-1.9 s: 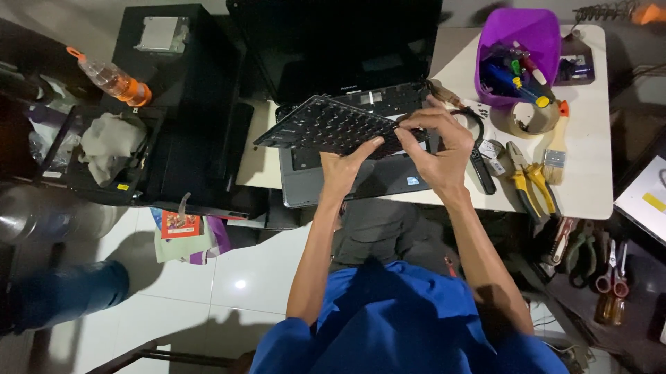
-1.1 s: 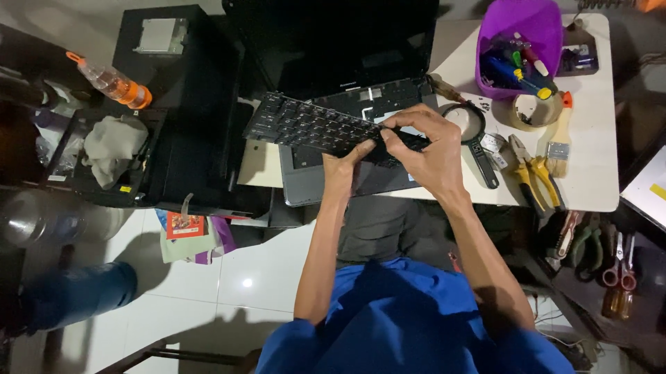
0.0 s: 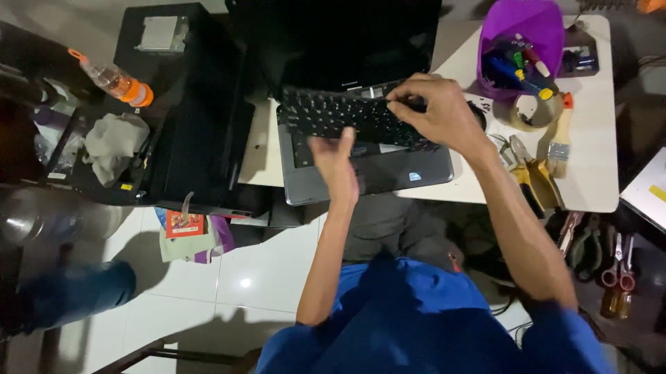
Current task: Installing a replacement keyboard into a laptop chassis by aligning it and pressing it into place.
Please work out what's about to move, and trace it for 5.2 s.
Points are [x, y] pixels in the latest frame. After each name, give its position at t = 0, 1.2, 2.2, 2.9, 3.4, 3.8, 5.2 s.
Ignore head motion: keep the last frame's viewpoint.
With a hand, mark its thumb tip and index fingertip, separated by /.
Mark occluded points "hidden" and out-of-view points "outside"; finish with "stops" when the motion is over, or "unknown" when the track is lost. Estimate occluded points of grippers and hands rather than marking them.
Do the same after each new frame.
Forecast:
black laptop keyboard: [359, 117] [378, 137] [374, 142] [376, 143] [377, 145] stops
left hand: [351, 122]/[312, 122] [383, 121]/[372, 112] [380, 118]/[374, 113] [381, 116]/[373, 110] [379, 120]/[376, 115] [383, 118]/[380, 114] [378, 122]/[384, 116]
right hand: [392, 105]/[391, 100] [391, 115]/[390, 107] [388, 115]/[389, 112] [390, 115]/[387, 107] [392, 121]/[387, 110] stops

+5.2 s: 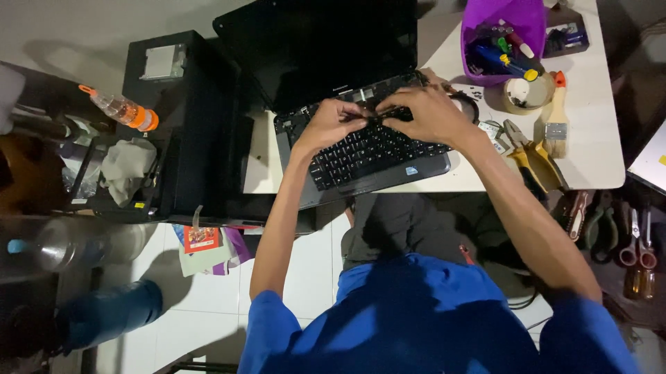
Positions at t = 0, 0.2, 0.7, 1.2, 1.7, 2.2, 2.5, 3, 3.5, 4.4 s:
black laptop keyboard: [370, 149] [369, 148] [375, 145] [378, 142] stops
right hand: [386, 123]/[380, 110] [395, 123]/[392, 100] [416, 148]/[416, 135] [424, 145]/[430, 127] [425, 142]/[440, 119] [424, 142]/[440, 117] [424, 143]/[439, 118] [425, 142]/[439, 118] [427, 137]/[443, 111] [428, 139]/[444, 113]

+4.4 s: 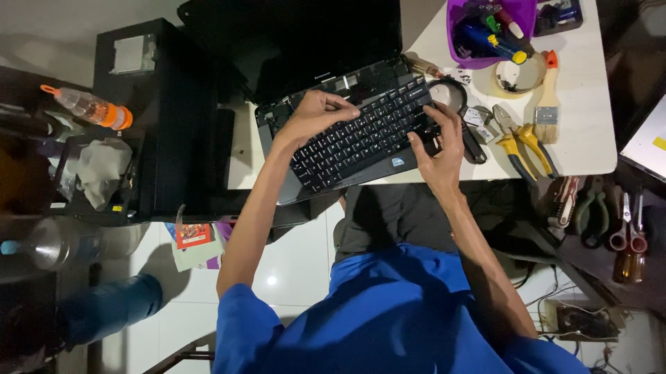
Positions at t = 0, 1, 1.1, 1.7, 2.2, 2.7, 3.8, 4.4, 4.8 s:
black laptop keyboard: [361, 134] [360, 133] [361, 135] [359, 141] [358, 134] [361, 123] [335, 109] [340, 122] [342, 134]
left hand: [360, 114]/[358, 110] [353, 129]/[356, 106] [343, 136]/[344, 108] [302, 179]/[297, 172] [287, 169]/[276, 164] [282, 161]/[278, 162] [252, 143]/[259, 135] [247, 155]/[254, 148] [260, 162]/[266, 159]
right hand: [410, 130]/[425, 103] [413, 128]/[440, 89] [417, 126]/[441, 88] [426, 119]/[431, 96] [433, 111]/[433, 99] [429, 105]/[430, 99] [422, 85]/[415, 80] [432, 96]/[419, 95] [454, 129]/[434, 108]

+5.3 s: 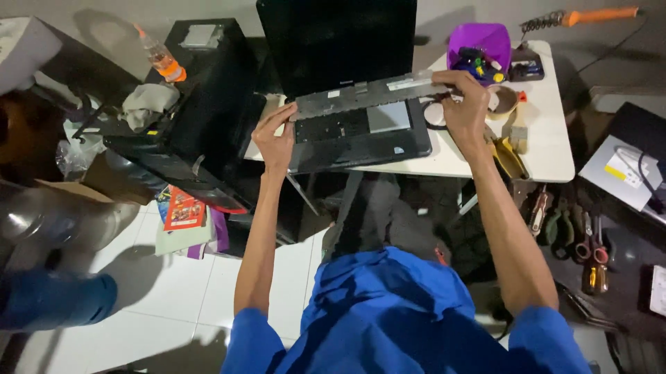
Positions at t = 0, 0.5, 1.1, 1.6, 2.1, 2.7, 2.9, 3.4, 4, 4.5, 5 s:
black laptop keyboard: [369, 93] [367, 101] [359, 93] [359, 101] [360, 103] [368, 103] [367, 95] [371, 81] [370, 97] [372, 91] [371, 89]
left hand: [288, 119]/[297, 107] [293, 121]/[300, 109] [290, 115]/[295, 103] [286, 108]/[292, 101] [294, 97]/[307, 91] [272, 88]/[282, 77] [268, 84]/[287, 70] [265, 77]/[288, 62] [274, 74]/[299, 60] [276, 76]/[301, 61] [273, 81]/[298, 65]
right hand: [452, 101]/[433, 79] [435, 94]/[428, 90] [440, 87]/[432, 80] [421, 109]/[421, 89] [408, 137]/[410, 114] [411, 128]/[399, 93] [412, 126]/[399, 92] [415, 116]/[403, 84] [413, 126]/[407, 99] [417, 120]/[410, 93] [415, 117]/[405, 93]

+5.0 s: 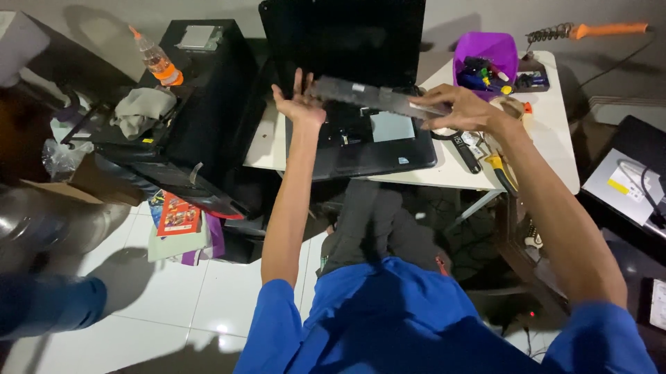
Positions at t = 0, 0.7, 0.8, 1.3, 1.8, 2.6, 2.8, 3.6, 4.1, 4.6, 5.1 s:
black laptop keyboard: [377, 99] [373, 108] [376, 102] [377, 98] [393, 112] [380, 107] [378, 109] [361, 124] stops
left hand: [274, 87]/[299, 70] [281, 83]/[309, 67] [278, 86]/[306, 68] [287, 74]/[309, 62] [321, 100]/[319, 93] [315, 112]/[312, 107] [309, 107]/[314, 106] [304, 131]/[299, 131] [308, 134]/[301, 129] [357, 128]/[351, 109] [362, 134]/[356, 112]
right hand: [422, 129]/[411, 103] [415, 136]/[405, 110] [421, 131]/[409, 104] [422, 122]/[408, 105] [455, 83]/[417, 118] [422, 117]/[418, 115] [422, 119]/[417, 122] [400, 117]/[423, 108] [400, 119]/[421, 108] [376, 123]/[382, 104] [366, 116]/[366, 104]

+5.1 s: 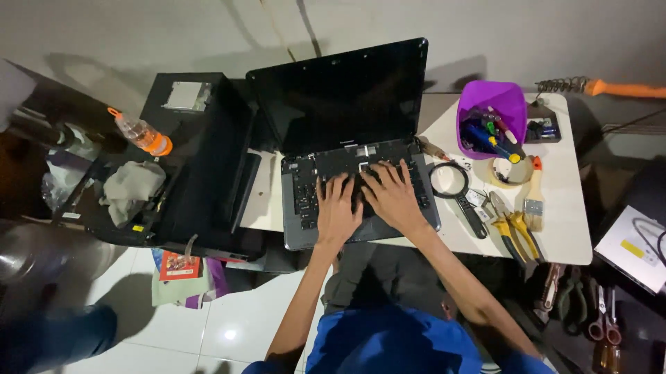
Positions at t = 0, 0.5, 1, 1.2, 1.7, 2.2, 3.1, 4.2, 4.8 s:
left hand: [360, 202]/[353, 179] [358, 199]/[353, 180] [356, 199]/[350, 174] [350, 196]/[342, 171] [350, 199]/[345, 177] stops
right hand: [363, 187]/[363, 174] [362, 189]/[362, 175] [362, 189]/[363, 173] [361, 188]/[363, 173] [355, 196]/[362, 174] stops

